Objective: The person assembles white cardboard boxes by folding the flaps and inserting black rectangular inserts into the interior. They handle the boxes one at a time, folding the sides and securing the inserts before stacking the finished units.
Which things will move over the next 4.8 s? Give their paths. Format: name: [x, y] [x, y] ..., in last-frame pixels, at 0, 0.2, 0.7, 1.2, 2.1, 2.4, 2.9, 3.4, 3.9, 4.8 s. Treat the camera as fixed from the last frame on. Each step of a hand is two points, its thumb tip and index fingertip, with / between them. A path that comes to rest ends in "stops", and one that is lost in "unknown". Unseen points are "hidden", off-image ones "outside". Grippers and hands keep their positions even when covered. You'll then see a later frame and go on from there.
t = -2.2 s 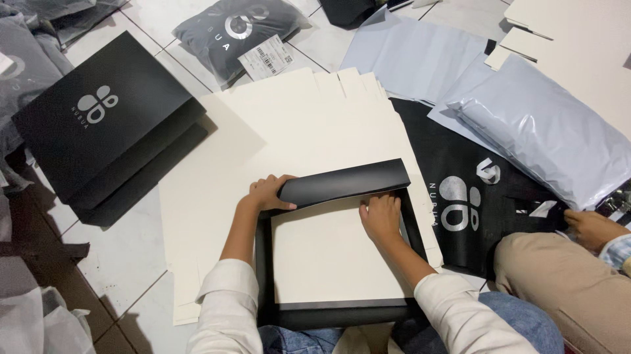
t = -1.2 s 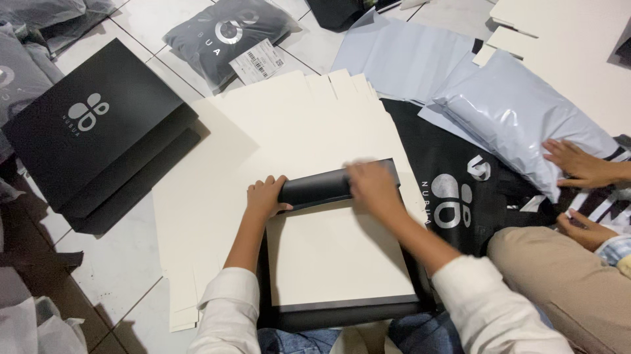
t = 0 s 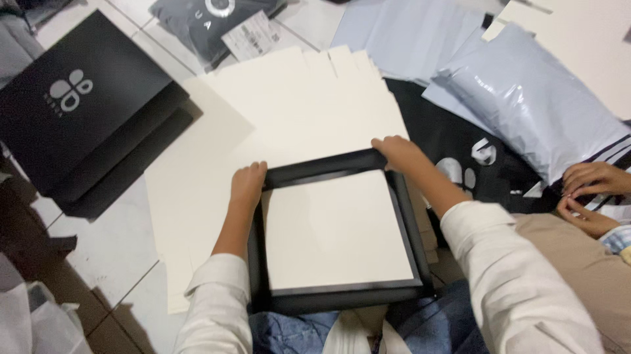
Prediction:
black box tray with white interior: [336, 234] [336, 234] [335, 237] [335, 234] [334, 234] [333, 235] [332, 234] [335, 232] [333, 232] [328, 224]
left hand: [258, 180]/[259, 174] [259, 176]/[259, 175] [250, 178]/[253, 171] [253, 178]/[256, 170] [253, 177]/[253, 175] [256, 179]/[254, 176] [265, 177]/[265, 167] [254, 175]/[257, 163] [247, 177]/[248, 177] [335, 285]/[334, 278]
right hand: [387, 168]/[379, 148] [386, 165]/[380, 149] [379, 150]/[375, 149] [383, 152]/[372, 141] [383, 151]/[372, 141] [381, 153]/[372, 144] [360, 161]/[356, 151] [367, 154]/[355, 135] [381, 151]/[373, 143] [405, 244]/[401, 230]

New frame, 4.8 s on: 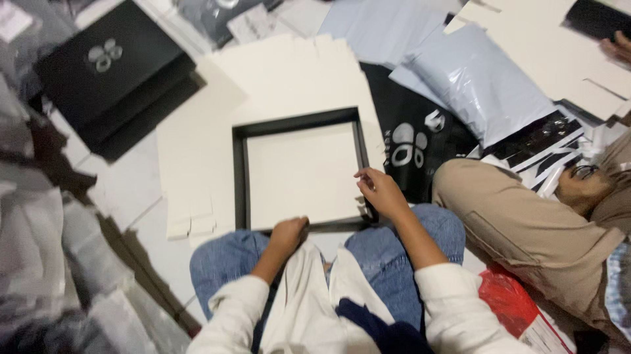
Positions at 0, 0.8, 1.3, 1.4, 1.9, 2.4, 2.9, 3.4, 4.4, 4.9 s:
black box tray with white interior: [301, 173] [305, 178] [307, 180] [308, 178] [310, 175] [309, 171] [273, 132] [86, 46] [87, 59] [87, 59]
left hand: [305, 231]/[305, 226] [265, 219]/[265, 223] [264, 219]/[264, 220] [271, 225]/[267, 217] [251, 200]/[242, 198] [245, 218]/[233, 194] [215, 206]/[200, 182] [71, 144]/[42, 128] [306, 230]/[295, 193] [315, 241]/[318, 209]
right hand: [357, 184]/[356, 175] [360, 210]/[357, 211] [360, 210]/[358, 210] [362, 209]/[360, 210] [361, 209]/[360, 207] [360, 202]/[354, 201] [342, 180]/[342, 150] [325, 184]/[331, 154] [347, 203]/[352, 197] [335, 209]/[339, 204]

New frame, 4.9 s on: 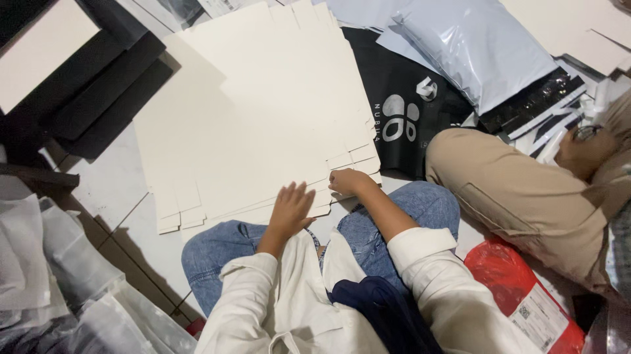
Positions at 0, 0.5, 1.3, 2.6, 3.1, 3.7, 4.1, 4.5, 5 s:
flat white box blank with black flaps: hidden hidden [325, 161] [325, 161] [323, 154] [311, 121] [306, 106] [329, 103] [467, 118]
bunch of flat white box blanks: [256, 116] [254, 114] [260, 106] [245, 116] [250, 111] [218, 124] [201, 136] [208, 146] [250, 156]
left hand: [313, 221]/[312, 190] [295, 210]/[303, 184] [255, 185]/[255, 176] [256, 176]/[253, 167] [259, 176]/[256, 170] [238, 174]/[237, 169] [221, 169]/[219, 163] [219, 171]/[216, 166] [250, 172]/[247, 168]
right hand: [330, 187]/[333, 182] [327, 153]/[326, 140] [349, 147]/[348, 140] [322, 182]/[337, 130] [303, 194]/[306, 189] [316, 162]/[323, 153] [338, 141]/[343, 124] [384, 132]/[386, 115] [580, 133]/[624, 108]

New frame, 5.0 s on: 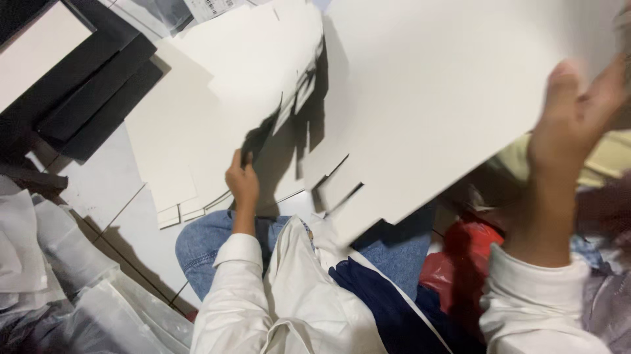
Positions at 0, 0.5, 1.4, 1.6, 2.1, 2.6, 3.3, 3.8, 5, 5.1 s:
flat white box blank with black flaps: [454, 84] [538, 138] [398, 129] [352, 134] [314, 148] [288, 211] [237, 118] [224, 108] [215, 51] [210, 61]
bunch of flat white box blanks: [246, 98] [177, 120] stops
left hand: [249, 155]/[246, 152] [309, 201]/[309, 182] [122, 163]/[131, 135] [86, 224]/[74, 186] [141, 218]/[141, 226] [154, 233]/[150, 221] [75, 258]/[59, 235] [92, 248]/[59, 226] [174, 143]/[151, 112] [187, 139]/[172, 107]
right hand: [562, 97]/[603, 71] [592, 122]/[621, 105] [500, 145]/[506, 134] [497, 144]/[500, 133] [506, 52]/[511, 45] [430, 171]/[427, 144] [455, 146]/[466, 112] [439, 129]/[447, 94] [360, 79]/[361, 52] [337, 79]/[325, 48]

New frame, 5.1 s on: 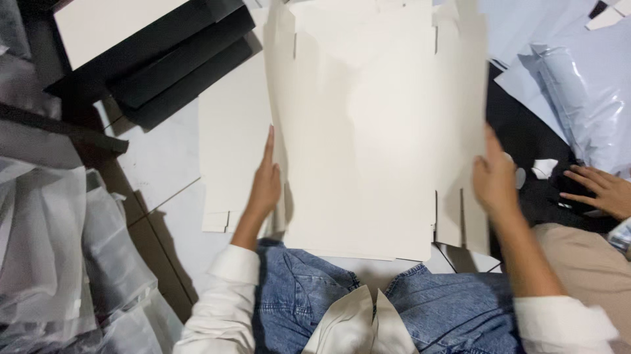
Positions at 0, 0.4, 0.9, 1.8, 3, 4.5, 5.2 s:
flat white box blank with black flaps: [365, 123] [364, 135] [361, 133] [369, 129] [366, 133] [368, 85] [402, 290]
left hand: [274, 166]/[271, 126] [331, 181]/[342, 146] [343, 179]/[345, 157] [343, 168]/[325, 145] [326, 125]/[306, 107] [368, 212]/[337, 193] outside
right hand: [480, 159]/[485, 120] [393, 169]/[401, 134] [381, 153]/[398, 125] [401, 162]/[410, 139] [401, 166]/[410, 142] [455, 218]/[476, 160] [438, 325]/[425, 309]

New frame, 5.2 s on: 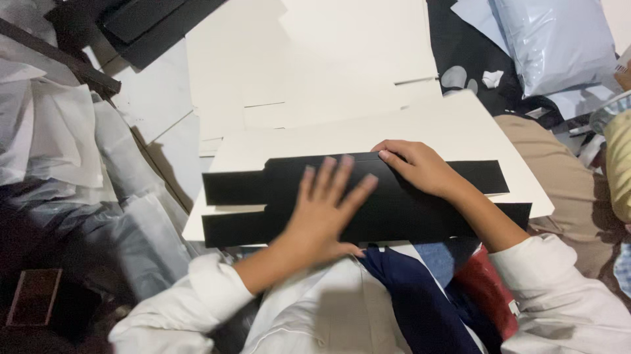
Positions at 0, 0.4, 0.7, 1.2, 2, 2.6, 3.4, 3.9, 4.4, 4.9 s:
left hand: [361, 258]/[374, 184] [339, 243]/[348, 169] [336, 268]/[360, 191] [333, 252]/[354, 174] [335, 255]/[353, 191] [344, 245]/[349, 196] [343, 244]/[352, 199] [344, 244]/[350, 202] [324, 242]/[321, 205] [322, 241]/[313, 207]
right hand: [382, 157]/[374, 157] [376, 226]/[369, 156] [386, 248]/[361, 174] [383, 239]/[356, 173] [380, 248]/[356, 195] [375, 245]/[365, 197] [376, 246]/[367, 199] [376, 243]/[366, 204] stops

